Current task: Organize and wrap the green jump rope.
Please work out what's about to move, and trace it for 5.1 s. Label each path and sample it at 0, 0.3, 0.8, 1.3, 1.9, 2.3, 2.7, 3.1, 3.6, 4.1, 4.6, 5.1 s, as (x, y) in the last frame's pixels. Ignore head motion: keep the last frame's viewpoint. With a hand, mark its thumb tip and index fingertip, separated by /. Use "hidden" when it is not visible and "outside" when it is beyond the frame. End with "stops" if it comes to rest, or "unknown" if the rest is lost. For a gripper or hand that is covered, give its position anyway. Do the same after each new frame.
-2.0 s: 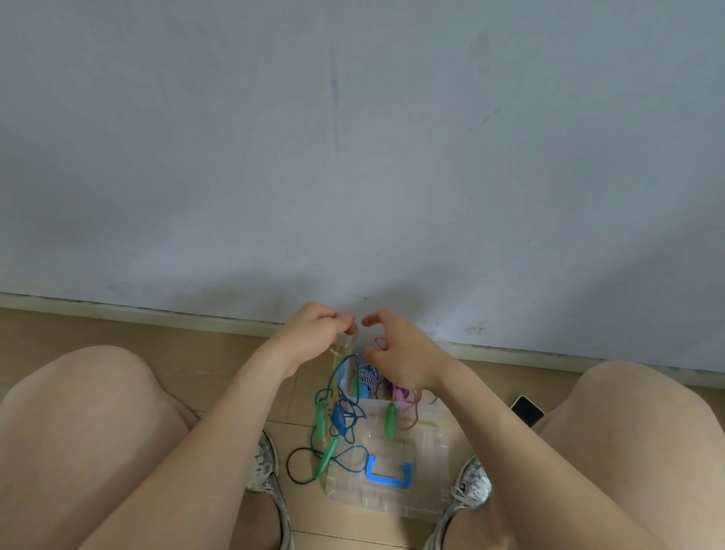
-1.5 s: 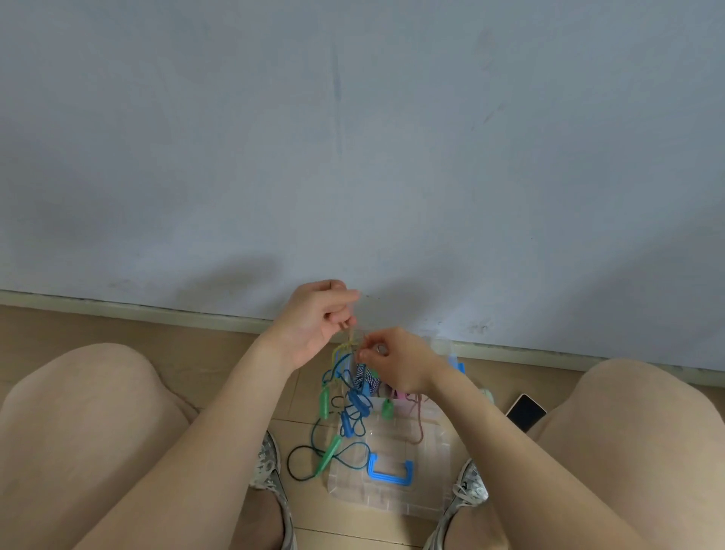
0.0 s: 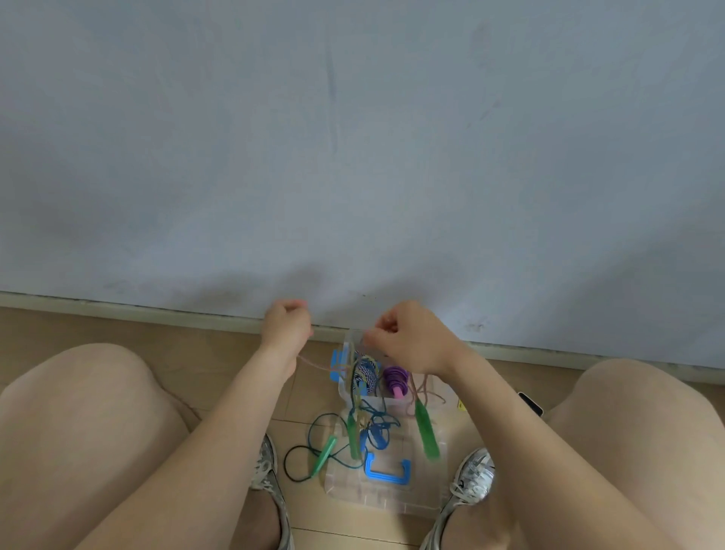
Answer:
pink jump rope with green handles: (417, 397) (373, 354) (401, 334) (413, 333) (435, 302) (431, 276) (427, 268) (416, 272) (414, 275) (403, 274) (391, 285) (394, 282)
beige jump rope with blue handles: (372, 425) (340, 394) (319, 399) stops
dark blue jump rope with green handles: (338, 445) (331, 436) (323, 433) stops
left hand: (301, 313)/(305, 307) (339, 310)/(353, 339) (349, 293)/(346, 348) (403, 334)/(401, 329) (418, 267)/(431, 290) (419, 244)/(418, 263) (415, 237)/(412, 258) (418, 245)/(416, 263) (436, 270)/(426, 274) (406, 279)/(413, 261) (410, 275)/(416, 289) (414, 279)/(425, 281)
right hand: (369, 336)/(394, 355) (374, 271)/(367, 295) (421, 219)/(401, 214) (454, 235)/(449, 228) (460, 263)/(445, 234) (441, 225)/(447, 242) (495, 243)/(490, 230) (435, 253)/(406, 248) (500, 230)/(482, 220) (443, 251)/(438, 277) (472, 272)/(441, 257) (431, 248)/(416, 264)

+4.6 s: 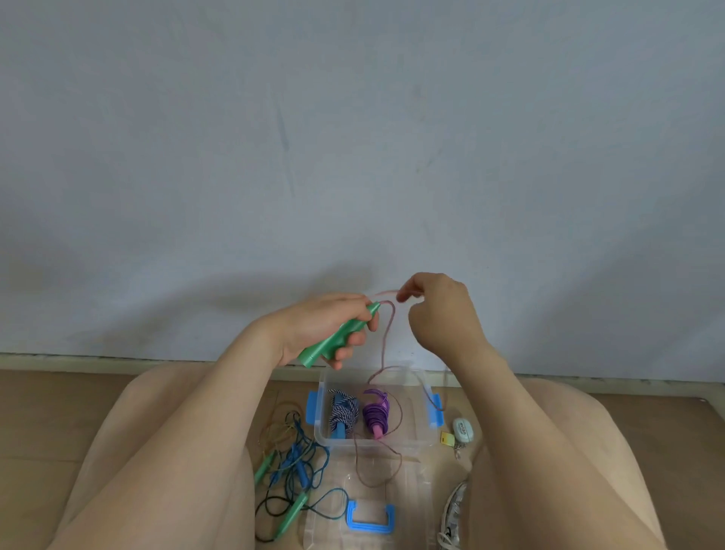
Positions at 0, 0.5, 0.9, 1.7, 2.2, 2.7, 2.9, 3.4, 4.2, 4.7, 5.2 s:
pink jump rope with green handles: (351, 329) (352, 326) (364, 295) (363, 323) (375, 331) (352, 293) (355, 327) (380, 293) (383, 326) (356, 295) (370, 333)
left hand: (368, 318)/(375, 332) (371, 323)/(383, 324) (373, 307)/(379, 319) (348, 333)/(349, 336) (396, 347)/(398, 342) (352, 303)/(344, 300) (340, 332)/(339, 336) (380, 308)/(375, 308) (371, 332)/(380, 339) (344, 298)/(343, 294) (356, 333)/(361, 335)
right hand: (430, 311)/(400, 297) (387, 290)/(374, 307) (400, 277)/(389, 290) (370, 335)/(379, 345) (376, 303)/(384, 305) (376, 312)/(387, 342) (365, 333)/(375, 342) (399, 301)/(394, 310) (400, 293)/(400, 300) (363, 323)/(362, 354) (373, 311)/(376, 331)

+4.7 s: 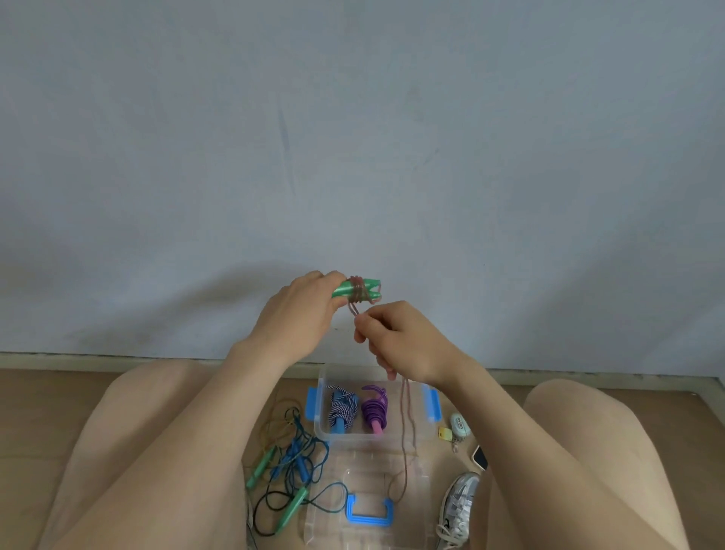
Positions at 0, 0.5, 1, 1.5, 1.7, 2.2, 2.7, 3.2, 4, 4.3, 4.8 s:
pink jump rope with green handles: (356, 289) (370, 326) (383, 322) (347, 283) (368, 315) (372, 284) (355, 322) (378, 305) (386, 313) (366, 272) (372, 308)
left hand: (344, 293)/(343, 289) (355, 326)/(360, 328) (372, 307)/(362, 331) (335, 275)/(325, 282) (357, 299)/(355, 302) (350, 273)/(355, 293) (354, 301)/(345, 305) (357, 276)/(360, 297) (374, 285)/(378, 303) (343, 254)/(353, 274) (361, 285)/(360, 295)
right hand: (362, 317)/(362, 346) (372, 305)/(375, 324) (390, 287)/(384, 303) (366, 300)/(357, 325) (384, 296)/(382, 307) (384, 290)/(385, 319) (365, 307)/(368, 320) (386, 286)/(393, 317) (405, 267)/(400, 287) (381, 295)/(375, 328) (398, 291)/(398, 312)

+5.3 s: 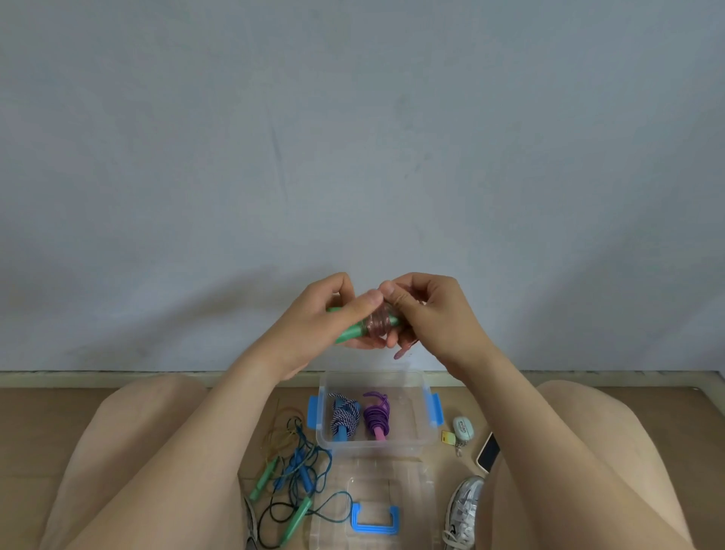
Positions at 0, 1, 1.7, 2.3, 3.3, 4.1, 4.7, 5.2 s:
pink jump rope with green handles: (375, 323) (363, 347) (358, 308) (349, 312) (361, 303) (375, 301) (364, 313) (360, 312)
left hand: (378, 295)/(353, 310) (378, 323)/(392, 323) (349, 284)/(363, 293) (348, 280)/(356, 279) (352, 280)/(361, 286) (370, 286)/(368, 301) (362, 288)/(376, 278) (346, 279)/(359, 283)
right hand: (386, 287)/(384, 305) (384, 284)/(384, 299) (373, 300)/(380, 314) (404, 296)/(363, 288) (390, 285)/(368, 314) (395, 284)/(379, 311) (384, 279)/(382, 305) (403, 282)/(395, 276)

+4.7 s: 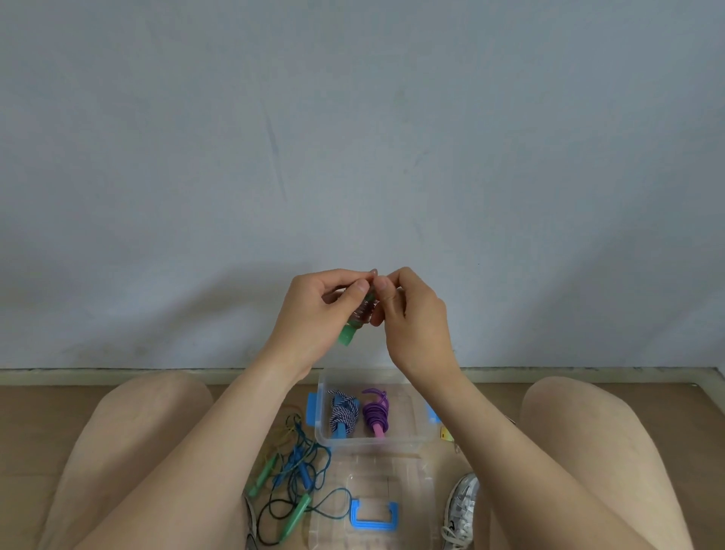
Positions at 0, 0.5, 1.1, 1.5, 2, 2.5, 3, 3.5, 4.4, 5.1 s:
pink jump rope with green handles: (362, 310) (361, 309) (367, 334) (367, 335) (371, 325) (373, 311) (363, 311) (360, 322) (372, 364) (394, 399)
left hand: (361, 285)/(375, 275) (345, 276)/(358, 280) (362, 306)/(360, 310) (370, 315)/(368, 343) (389, 329)/(367, 360) (395, 300)/(400, 323) (387, 302)/(386, 291) (380, 296)/(386, 307) (370, 346)/(364, 338) (282, 403)/(295, 398)
right hand: (383, 275)/(381, 302) (402, 279)/(394, 272) (374, 316)/(369, 319) (387, 291)/(377, 295) (384, 291)/(374, 295) (415, 266)/(408, 267) (390, 291)/(384, 295) (389, 303)/(389, 326) (362, 374)/(359, 358) (351, 412)/(344, 407)

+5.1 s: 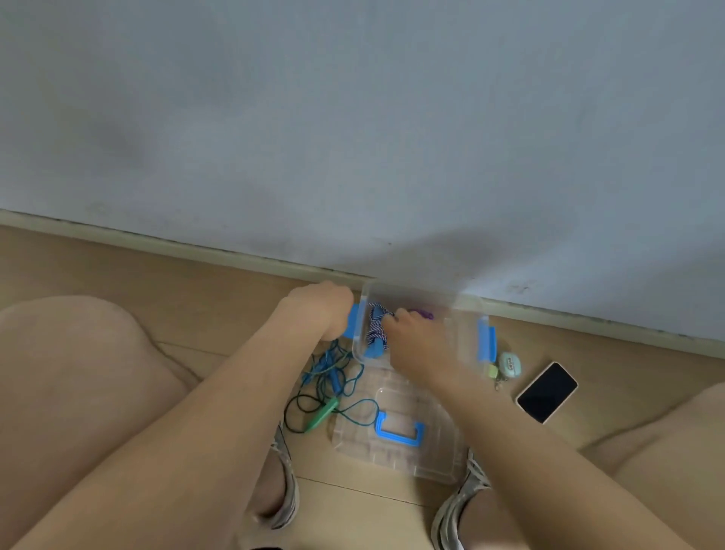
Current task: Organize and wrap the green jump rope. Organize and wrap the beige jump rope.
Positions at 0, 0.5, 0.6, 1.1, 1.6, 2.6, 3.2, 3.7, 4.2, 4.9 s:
pink jump rope with green handles: (444, 327) (452, 351) stops
beige jump rope with blue handles: (326, 365) (317, 360) (317, 360) (309, 353) (327, 329) (434, 255) (496, 280) (420, 260) (380, 351) (452, 263)
dark blue jump rope with green handles: (325, 397) (325, 397) (325, 397) (306, 395) (324, 384) (357, 423) (368, 448) (360, 443) (361, 466) (353, 424)
left hand: (324, 319)/(338, 313) (303, 321)/(313, 312) (302, 324)/(310, 319) (280, 305)/(294, 306) (323, 275)/(312, 290) (351, 313)/(428, 306) (428, 401)/(461, 329) (415, 275)/(406, 286) (428, 289)/(444, 314) (415, 299)/(419, 304)
right hand: (401, 341)/(392, 332) (345, 383)/(341, 361) (347, 380)/(348, 367) (323, 341)/(310, 329) (349, 259)/(331, 245) (595, 168)/(585, 148) (619, 154)/(620, 118) (650, 192)/(616, 165) (502, 234)/(472, 169) (650, 154)/(564, 206)

